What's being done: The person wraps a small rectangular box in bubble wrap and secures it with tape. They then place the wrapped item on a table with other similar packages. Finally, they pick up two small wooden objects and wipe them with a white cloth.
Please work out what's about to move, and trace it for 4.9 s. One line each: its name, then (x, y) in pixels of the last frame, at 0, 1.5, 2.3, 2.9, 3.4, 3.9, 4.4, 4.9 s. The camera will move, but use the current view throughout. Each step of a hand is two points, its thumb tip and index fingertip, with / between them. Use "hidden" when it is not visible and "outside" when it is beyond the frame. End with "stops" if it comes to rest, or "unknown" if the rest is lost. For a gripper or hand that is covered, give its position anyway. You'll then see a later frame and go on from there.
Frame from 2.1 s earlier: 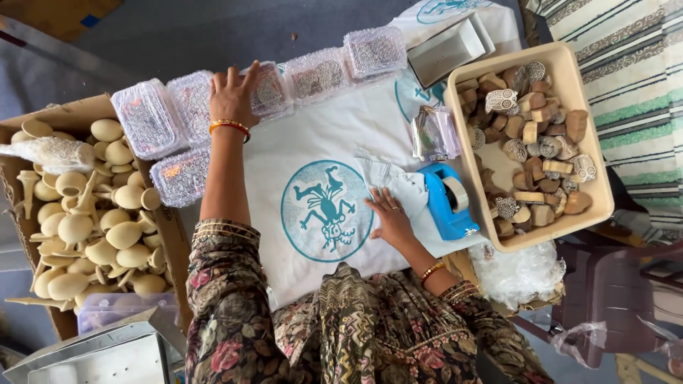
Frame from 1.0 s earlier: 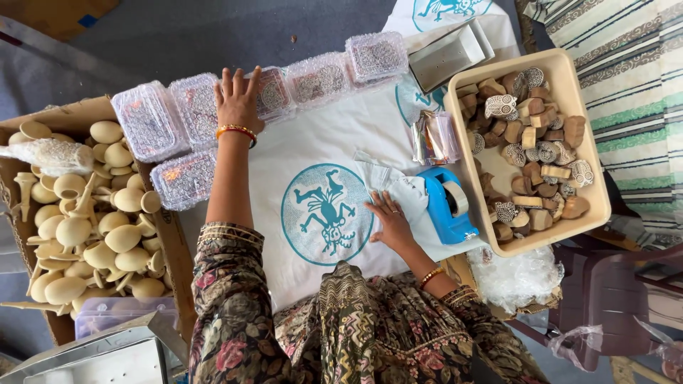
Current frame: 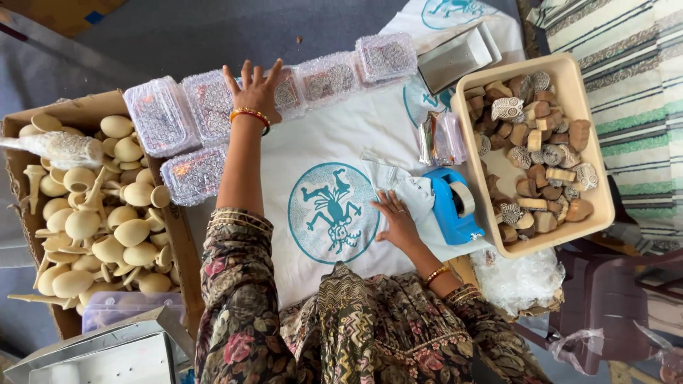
bubble-wrapped rectangular box: (271, 97) (279, 92) (273, 93) (270, 92) (267, 92) (256, 89) stops
left hand: (280, 125)/(279, 59) (290, 101)/(279, 116) (285, 106)/(271, 117) (282, 118)/(269, 124) (305, 99)/(289, 71) (301, 124)/(285, 95) (326, 300)/(329, 294) outside
right hand: (376, 239)/(371, 202) (372, 242)/(369, 205) (373, 242)/(369, 204) (372, 239)/(367, 202) (374, 239)/(368, 202) (373, 239)/(368, 202) (372, 236)/(366, 201) (364, 232)/(358, 199)

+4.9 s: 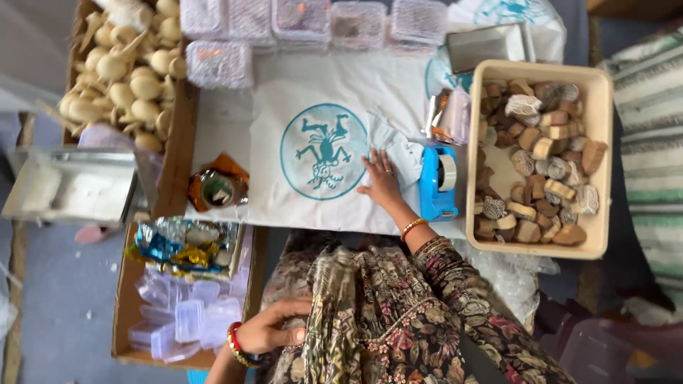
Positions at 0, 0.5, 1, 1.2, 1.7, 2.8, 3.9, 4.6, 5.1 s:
left hand: (304, 334)/(313, 313) (296, 377)/(305, 350) (266, 313)/(262, 320) (236, 276)/(235, 277) (210, 279)/(212, 287) (310, 201)/(312, 181) (362, 225)/(371, 212) (357, 235)/(365, 219) (358, 237)/(360, 218)
right hand: (357, 190)/(363, 156) (351, 186)/(355, 153) (359, 187)/(360, 153) (362, 189)/(366, 154) (366, 192)/(372, 163) (498, 146)/(503, 137) (475, 126)/(482, 129) (488, 118)/(494, 121) (496, 120)/(494, 123)

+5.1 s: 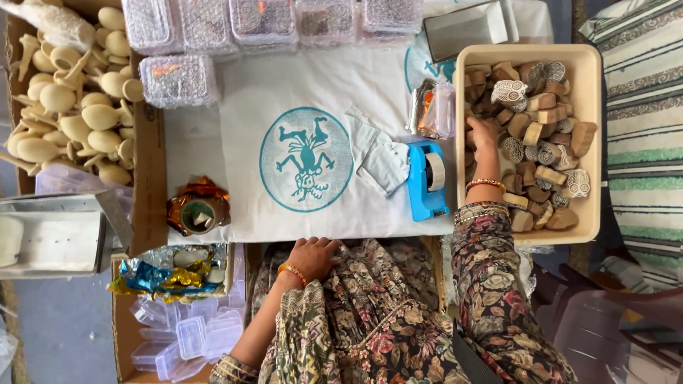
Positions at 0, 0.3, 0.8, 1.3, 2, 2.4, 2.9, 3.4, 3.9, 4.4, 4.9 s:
round carved wooden stamp: hidden hidden (498, 105) (305, 145) (302, 154) stops
small white cloth: (378, 156) (378, 156) (378, 156) (378, 156) (378, 156) (378, 156) (378, 156) (379, 148) (386, 140) (392, 165) (329, 180)
left hand: (337, 264)/(337, 243) (339, 263)/(338, 243) (337, 262)/(335, 242) (339, 259)/(336, 239) (332, 259)/(330, 238) (332, 261)/(328, 238) (333, 262)/(328, 239) (313, 246)/(311, 225) (334, 255)/(335, 234) (340, 256)/(340, 235) (328, 209)/(327, 187)
right hand: (469, 117)/(467, 118) (472, 112)/(468, 113) (496, 102)/(501, 108) (309, 156)/(311, 141) (333, 151)/(321, 134) (327, 154)/(327, 131) (343, 144)/(330, 127) (387, 139)/(385, 128) (386, 153)/(393, 136) (392, 181)/(410, 177) (341, 193)/(346, 191)

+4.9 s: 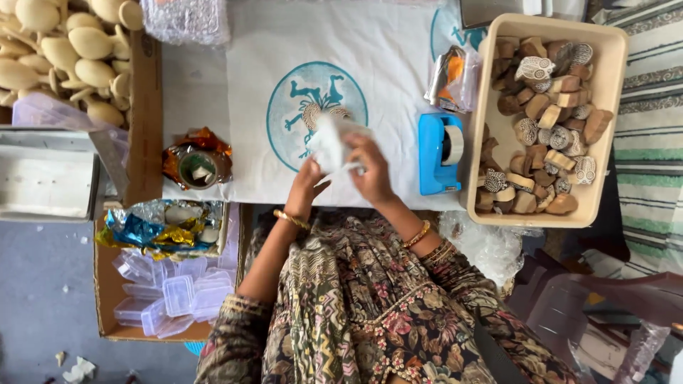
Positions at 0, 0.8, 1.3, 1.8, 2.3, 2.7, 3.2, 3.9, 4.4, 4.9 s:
round carved wooden stamp: (313, 115) (313, 115) (313, 115) (313, 115) (313, 115) (313, 115) hidden hidden hidden (304, 127)
small white cloth: (333, 147) (330, 163) (335, 168) (328, 152) (328, 162) (329, 152) (328, 114) (320, 105) (310, 115) (307, 113)
left hand: (328, 177)/(328, 154) (302, 156)/(305, 144) (327, 189)/(325, 177) (305, 152)/(298, 135) (315, 174)/(315, 162) (349, 184)/(352, 172) (316, 134)/(327, 131) (309, 133)/(324, 129) (326, 138)/(325, 131) (315, 132)/(304, 120)
right hand: (344, 162)/(351, 160) (346, 154)/(345, 148) (350, 160)/(350, 153) (348, 150)/(352, 149) (345, 171)/(344, 162) (356, 154)/(347, 143) (332, 130)/(316, 112) (327, 117)/(313, 99) (319, 131)/(316, 109) (319, 124)/(319, 106)

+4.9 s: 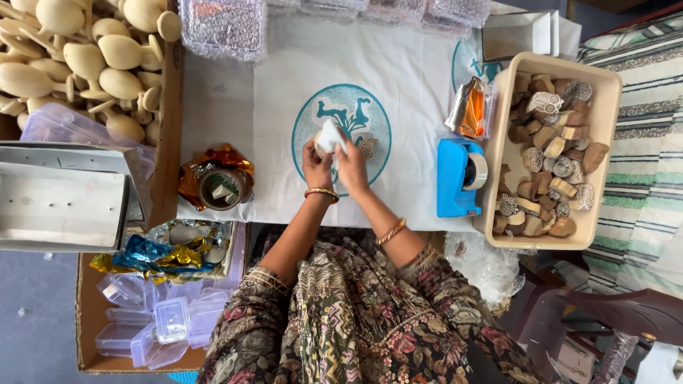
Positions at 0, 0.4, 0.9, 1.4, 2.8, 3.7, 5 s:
round carved wooden stamp: (321, 146) (327, 137) (325, 145) (332, 141) (335, 146) (341, 149) (333, 133)
paisley carved wooden stamp: (367, 147) (367, 147) (367, 147) (367, 147) (367, 147) (367, 147) (403, 156)
small white cloth: (331, 135) (341, 129) (334, 129) (346, 131) (352, 142) (353, 153) (392, 141)
left hand: (329, 150)/(317, 138) (330, 142)/(320, 131) (326, 140)/(310, 130) (338, 137)/(320, 126) (346, 154)/(331, 124) (348, 156)/(336, 132) (386, 167)/(385, 147)
right hand: (337, 145)/(337, 126) (345, 137)/(338, 134) (341, 147)/(340, 129) (352, 139)/(347, 128) (352, 144)/(350, 134) (352, 155)/(351, 139) (409, 145)/(396, 141)

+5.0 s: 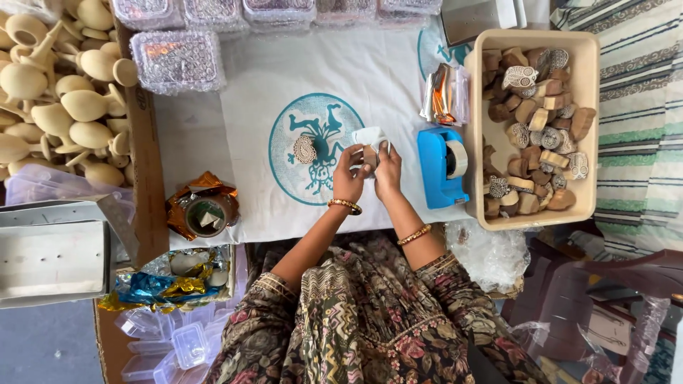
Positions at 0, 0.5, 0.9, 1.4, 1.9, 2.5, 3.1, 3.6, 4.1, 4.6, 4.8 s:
paisley carved wooden stamp: (368, 157) (353, 160) (339, 151) (329, 134) (353, 149) (362, 167) (354, 157) (347, 147) (348, 146) (345, 151) (339, 148)
small white cloth: (368, 140) (355, 137) (356, 145) (372, 134) (363, 143) (361, 140) (364, 144) (358, 144) (359, 153) (355, 146) (354, 146)
left hand: (367, 167)/(362, 148) (352, 161)/(353, 139) (352, 152)/(342, 132) (322, 132)/(318, 123) (358, 151)/(353, 143) (362, 160)/(357, 150) (364, 164)/(345, 135) (355, 154)/(342, 134) (344, 149)/(341, 134) (354, 157)/(333, 125) (351, 152)/(327, 121)
right hand: (386, 141)/(373, 139) (368, 134)/(356, 133) (364, 146)/(353, 147) (381, 137)/(369, 134) (370, 146)/(363, 137) (367, 144)/(358, 137) (369, 143)/(358, 135) (360, 151)/(357, 131) (364, 154)/(361, 143) (359, 150)/(351, 135) (357, 152)/(352, 132)

